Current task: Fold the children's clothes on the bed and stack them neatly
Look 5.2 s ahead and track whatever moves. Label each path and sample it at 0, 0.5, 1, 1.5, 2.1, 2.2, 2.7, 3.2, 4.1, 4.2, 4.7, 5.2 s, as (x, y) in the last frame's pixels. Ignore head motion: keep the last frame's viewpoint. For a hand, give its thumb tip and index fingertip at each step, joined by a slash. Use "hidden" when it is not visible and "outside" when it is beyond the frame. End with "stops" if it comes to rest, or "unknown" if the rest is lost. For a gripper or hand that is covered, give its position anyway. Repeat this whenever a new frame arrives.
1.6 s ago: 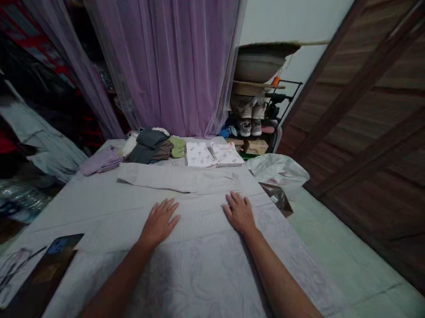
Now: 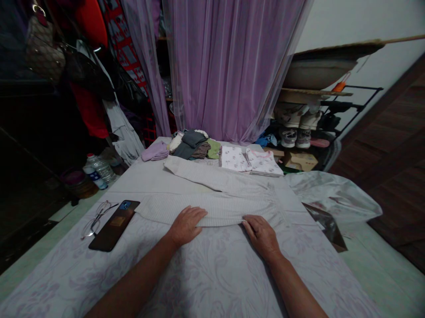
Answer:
white ribbed leggings: (216, 200) (217, 196) (220, 184) (223, 167) (218, 192) (218, 193) (223, 195) (223, 202) (217, 198) stops
left hand: (200, 226)/(207, 213) (164, 202)/(173, 195) (187, 163)/(188, 163) (180, 152)/(180, 151) (162, 182)/(166, 181) (161, 177)/(161, 176) (169, 178)/(166, 176) (164, 181)/(161, 179) (168, 178)/(164, 172) (179, 179)/(178, 173) (220, 204)/(220, 191) (220, 207)/(219, 209)
right hand: (243, 221)/(240, 220) (271, 220)/(264, 211) (261, 179)/(259, 177) (273, 166)/(272, 166) (284, 203)/(279, 199) (283, 196)/(286, 194) (280, 191)/(282, 193) (279, 198)/(289, 198) (282, 196)/(286, 197) (282, 194)/(286, 197) (282, 198)/(287, 202) (257, 215)/(254, 211)

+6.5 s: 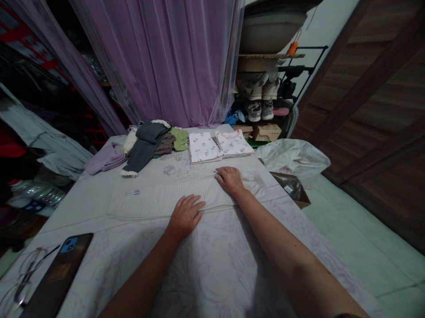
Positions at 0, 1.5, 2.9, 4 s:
right hand: (217, 175)/(216, 171) (266, 185)/(266, 189) (259, 182)/(260, 183) (256, 179)/(260, 178)

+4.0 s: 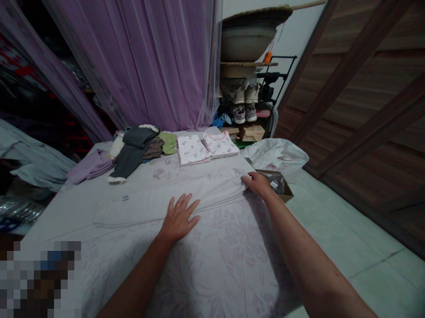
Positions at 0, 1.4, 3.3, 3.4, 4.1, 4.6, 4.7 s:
white ribbed leggings: (176, 196) (179, 196) (188, 196) stops
left hand: (197, 216)/(198, 201) (198, 217)/(199, 202) (194, 173)/(194, 177) (193, 173)/(193, 177) (193, 173)/(193, 175) stops
right hand: (242, 177)/(246, 176) (243, 178)/(250, 170) (211, 166)/(210, 168) (210, 166)/(209, 168) (208, 166)/(207, 169) stops

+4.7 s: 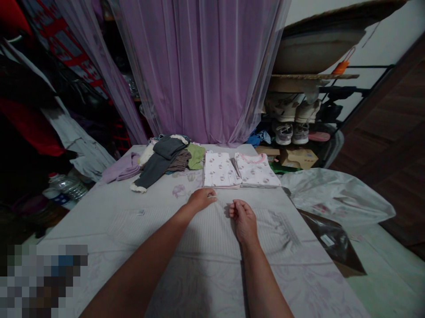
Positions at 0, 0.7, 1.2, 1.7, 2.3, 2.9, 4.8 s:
white ribbed leggings: (206, 230) (205, 232) (203, 233) (202, 233) (201, 232) (198, 234) (199, 230)
left hand: (215, 199)/(215, 198) (179, 212)/(173, 212) (132, 216)/(131, 216) (127, 211)/(124, 214) (127, 217)/(124, 216) (123, 219)/(125, 213) (125, 219)/(121, 224)
right hand: (236, 201)/(234, 202) (235, 202)/(233, 203) (234, 203)/(233, 203) (233, 204)/(233, 204) (233, 203)/(233, 204) (232, 204)/(232, 204) (277, 219)/(290, 218)

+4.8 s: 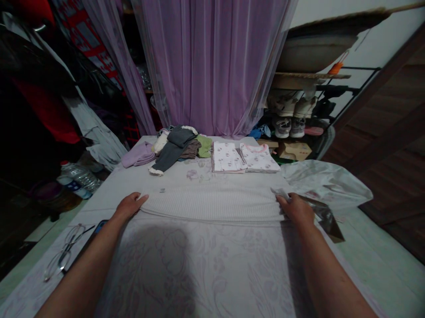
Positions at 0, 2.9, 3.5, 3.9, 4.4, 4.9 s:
left hand: (149, 195)/(145, 200) (146, 199)/(144, 193) (225, 234)/(229, 228) (235, 234)/(241, 224) (239, 238)/(237, 237) (251, 225)/(249, 214)
right hand: (277, 196)/(288, 196) (290, 202)/(299, 198) (249, 211)/(245, 202) (257, 211)/(252, 207) (256, 211)/(252, 205) (279, 196)/(278, 189)

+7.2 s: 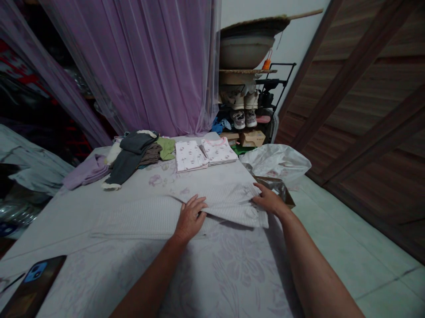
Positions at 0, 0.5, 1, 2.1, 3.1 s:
white ribbed leggings: (177, 216) (176, 217) (177, 216) (180, 212) (188, 217)
left hand: (202, 212)/(208, 209) (204, 210)/(208, 208) (204, 207)/(206, 203) (213, 220)/(219, 212) (112, 218)/(99, 218)
right hand: (252, 199)/(252, 185) (271, 211)/(253, 200) (254, 207)/(250, 208) (245, 185)/(247, 181) (242, 185)/(251, 189)

